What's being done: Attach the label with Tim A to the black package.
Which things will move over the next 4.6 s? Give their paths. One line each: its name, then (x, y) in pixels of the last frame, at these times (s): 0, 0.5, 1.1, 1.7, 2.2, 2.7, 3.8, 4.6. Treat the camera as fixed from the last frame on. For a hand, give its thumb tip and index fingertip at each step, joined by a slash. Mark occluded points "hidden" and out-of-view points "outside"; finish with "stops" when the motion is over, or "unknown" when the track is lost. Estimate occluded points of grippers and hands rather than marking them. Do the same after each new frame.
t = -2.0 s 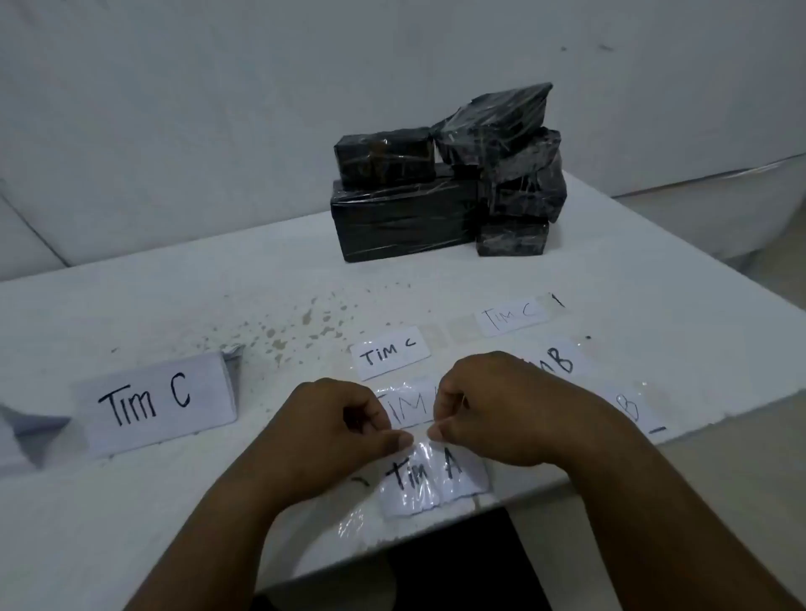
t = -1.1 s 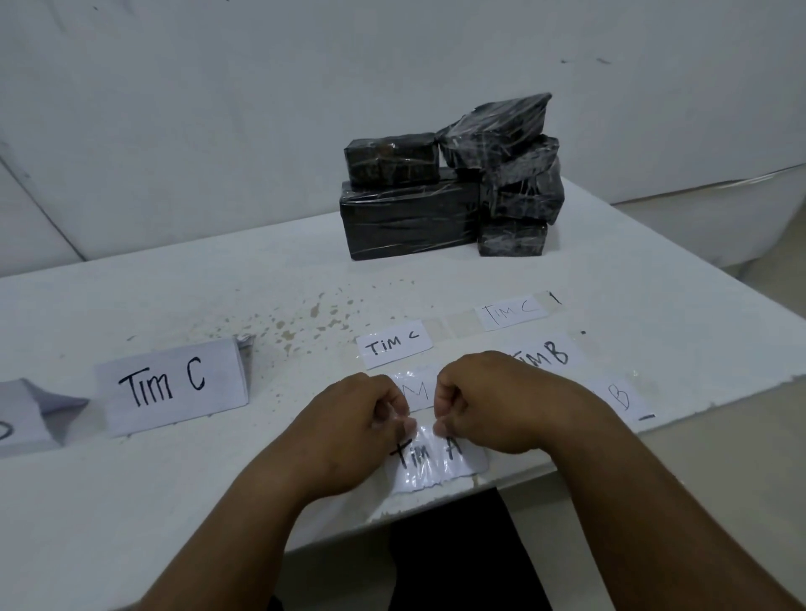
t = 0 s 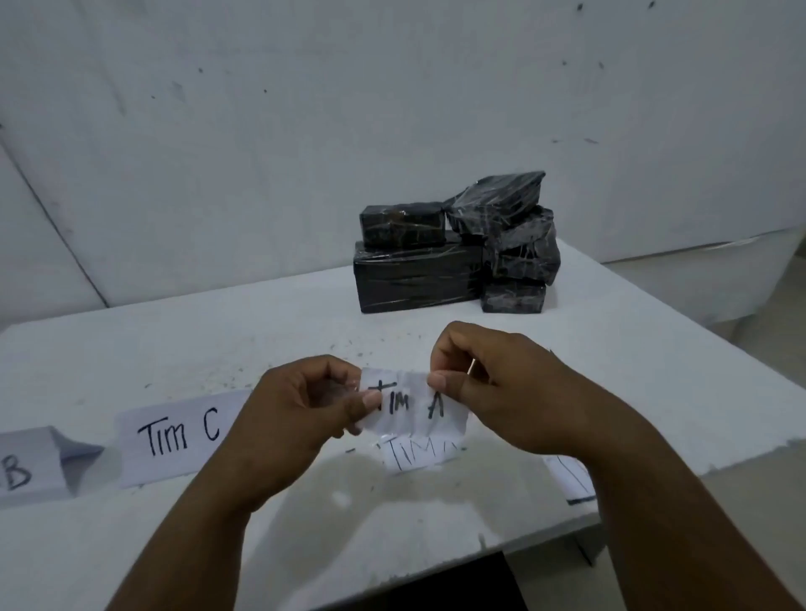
white label with bold "Tim A" writing: (413, 402) (375, 318) (398, 255) (438, 182) (435, 187) (419, 184) (262, 468) (295, 465)
small black wrapped box: (403, 224) (403, 224) (403, 224) (409, 230) (411, 232) (381, 273) (298, 524) (315, 512)
left hand: (373, 397)/(367, 392) (307, 326)/(300, 318) (332, 227)/(316, 222) (403, 235)/(377, 217) (393, 231)/(372, 208) (355, 293)/(310, 242) (222, 554)/(209, 454) (207, 466)/(214, 480)
right hand: (429, 374)/(437, 380) (445, 313)/(455, 290) (426, 256)/(436, 270) (463, 184)/(471, 197) (457, 189)/(466, 206) (452, 188)/(460, 211) (306, 447)/(330, 467) (363, 436)/(368, 436)

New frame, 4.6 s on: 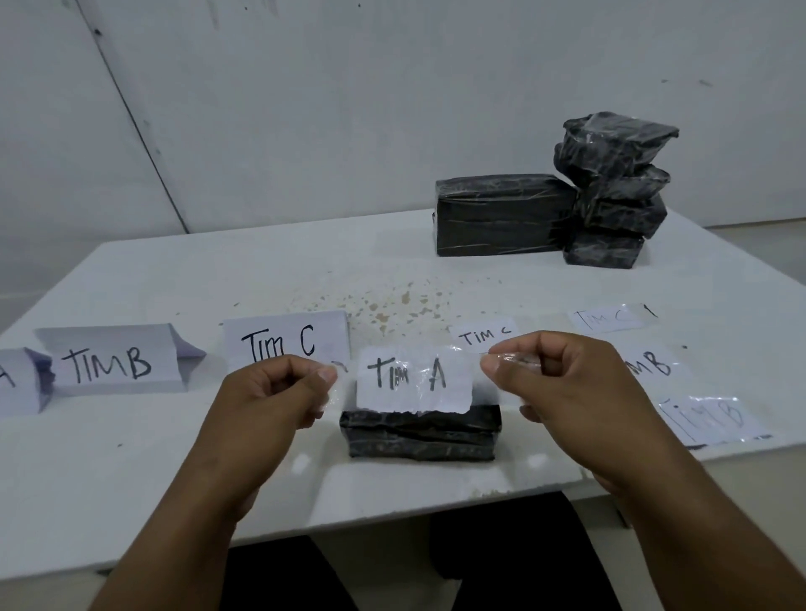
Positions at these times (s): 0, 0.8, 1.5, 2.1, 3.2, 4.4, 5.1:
white label with bold "Tim A" writing: (413, 378) (413, 390) (420, 394) (417, 393) (419, 397) stops
left hand: (327, 370)/(336, 383) (330, 384)/(336, 400) (343, 386)/(345, 406) (339, 387)/(340, 408) (317, 378)/(316, 362) (479, 441)/(440, 364) (474, 433)/(426, 360)
right hand: (487, 355)/(489, 357) (487, 363)/(494, 381) (489, 371)/(497, 389) (484, 370)/(492, 386) (489, 373)/(495, 392) (510, 408)/(513, 392) (486, 443)/(510, 360)

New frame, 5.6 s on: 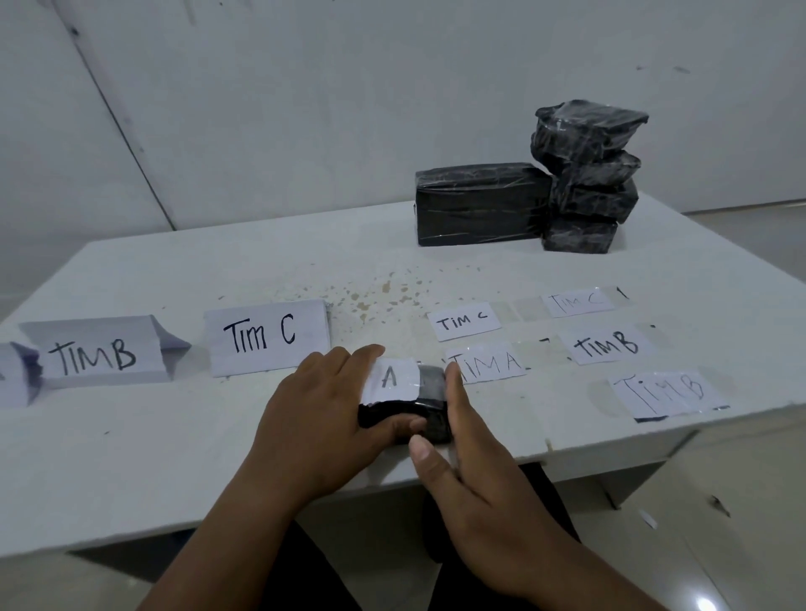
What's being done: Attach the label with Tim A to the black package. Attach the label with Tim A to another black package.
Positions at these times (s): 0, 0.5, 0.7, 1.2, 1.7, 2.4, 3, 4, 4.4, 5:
white label with bold "Tim A" writing: (379, 379) (358, 373) stops
small black wrapped box: (379, 407) (359, 397) stops
white label with thin "TIM A" writing: (485, 364) (485, 364) (485, 364) (481, 362) (482, 269) (482, 191) (485, 183) (524, 119) (487, 92) (543, 217)
large black wrapped box: (482, 204) (482, 204) (482, 204) (482, 204) (482, 204) (482, 204) (482, 204) (462, 198) (448, 223) (497, 323)
left hand: (423, 413)/(380, 345) (417, 424)/(351, 306) (437, 362)/(385, 273) (438, 325)/(430, 309) (442, 277)/(436, 298) (458, 223)/(445, 235) (457, 184)/(443, 213) (431, 196)/(421, 155) (420, 215)/(402, 158) (476, 330)/(453, 250)

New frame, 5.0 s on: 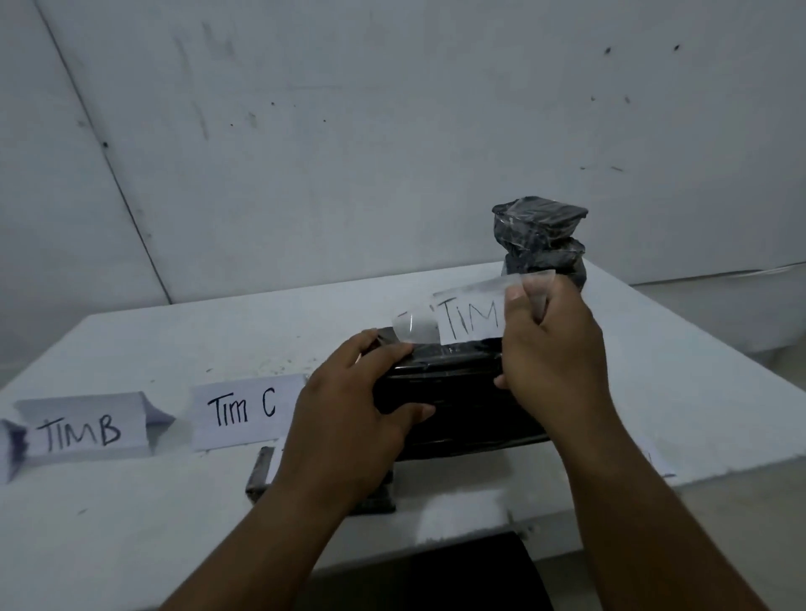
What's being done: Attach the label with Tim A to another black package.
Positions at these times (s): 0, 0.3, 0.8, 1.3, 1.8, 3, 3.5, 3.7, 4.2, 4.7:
white label with bold "Tim A" writing: (276, 462) (276, 462) (264, 457) (251, 452) (208, 451) stops
small black wrapped box: (315, 479) (315, 479) (315, 479) (250, 476) (219, 484) stops
white label with thin "TIM A" writing: (479, 314) (475, 317) (491, 333) (453, 357) (459, 347) (415, 367) (412, 384) stops
large black wrapped box: (460, 397) (474, 402) (475, 410) (437, 431) (444, 433) (407, 436) stops
left hand: (431, 408)/(410, 337) (454, 419)/(427, 354) (436, 504)/(379, 348) (268, 487)/(272, 426) (415, 450)/(380, 357) (339, 363)/(340, 373) (342, 378)/(342, 389) (342, 378)/(341, 387) (347, 378)/(327, 380) (324, 373)/(329, 346)
right hand: (516, 278)/(508, 288) (515, 284)/(502, 291) (528, 304)/(518, 313) (486, 328)/(479, 338) (488, 316)/(481, 326) (458, 335)/(451, 344) (445, 356)/(458, 338) (447, 357)/(461, 337) (449, 359)/(463, 338) (448, 365)/(467, 338)

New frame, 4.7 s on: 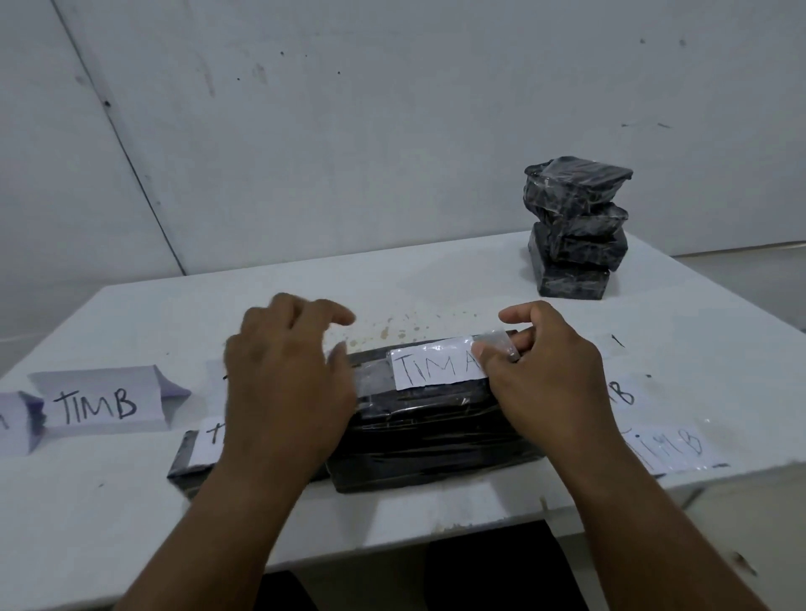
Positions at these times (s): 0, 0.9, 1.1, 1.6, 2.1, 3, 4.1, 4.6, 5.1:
white label with bold "Tim A" writing: (212, 441) (212, 441) (212, 441) (212, 441) (212, 441) (147, 379) (370, 330) (227, 353) (214, 354)
small black wrapped box: (227, 462) (227, 462) (227, 462) (227, 462) (227, 462) (213, 381) (384, 356) (248, 380) (214, 385)
large black wrapped box: (436, 420) (436, 420) (436, 420) (436, 420) (436, 420) (443, 407) (418, 426) (297, 443) (262, 438)
left hand: (344, 348)/(350, 319) (432, 395)/(454, 340) (429, 390)/(450, 335) (422, 398)/(418, 348) (405, 407)/(363, 336) (194, 421)/(158, 347) (304, 341)/(328, 366) (137, 400)/(177, 422) (400, 334)/(401, 293)
right hand: (480, 341)/(501, 312) (407, 384)/(408, 335) (415, 387)/(431, 327) (422, 373)/(480, 321) (407, 383)/(468, 323) (309, 373)/(335, 351) (427, 322)/(444, 345) (289, 383)/(321, 361) (528, 325)/(514, 313)

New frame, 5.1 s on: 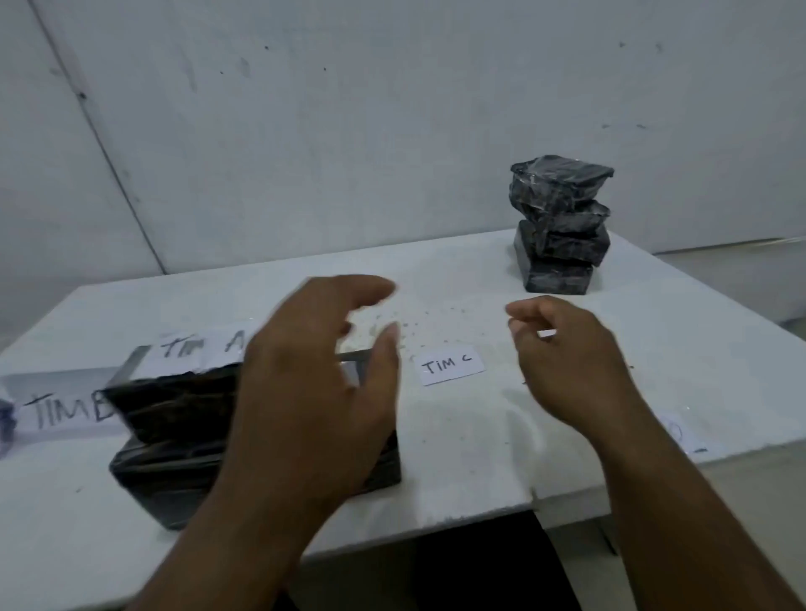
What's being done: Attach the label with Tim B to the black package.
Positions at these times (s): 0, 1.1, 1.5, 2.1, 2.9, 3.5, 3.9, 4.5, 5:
white label with thin "Tim B" writing: (675, 433) (675, 433) (662, 424) (618, 264) (675, 188) (594, 278) (558, 368) (510, 400) (509, 392)
black wrapped tapered container: (560, 184) (560, 184) (560, 184) (560, 184) (562, 159) (536, 350) (527, 424) (498, 430) (498, 435)
left hand: (393, 324)/(393, 283) (646, 425)/(617, 391) (621, 401)/(617, 416) (570, 232)/(545, 225) (590, 184)/(561, 154) (540, 403)/(509, 317) (498, 475)/(493, 373) (512, 499)/(452, 368) (445, 390)/(445, 406)
right hand: (517, 317)/(503, 306) (651, 413)/(652, 404) (654, 396)/(666, 399) (642, 262)/(653, 256) (722, 192)/(736, 189) (638, 272)/(649, 264) (598, 356)/(603, 344) (538, 369)/(545, 355) (535, 360)/(542, 340)

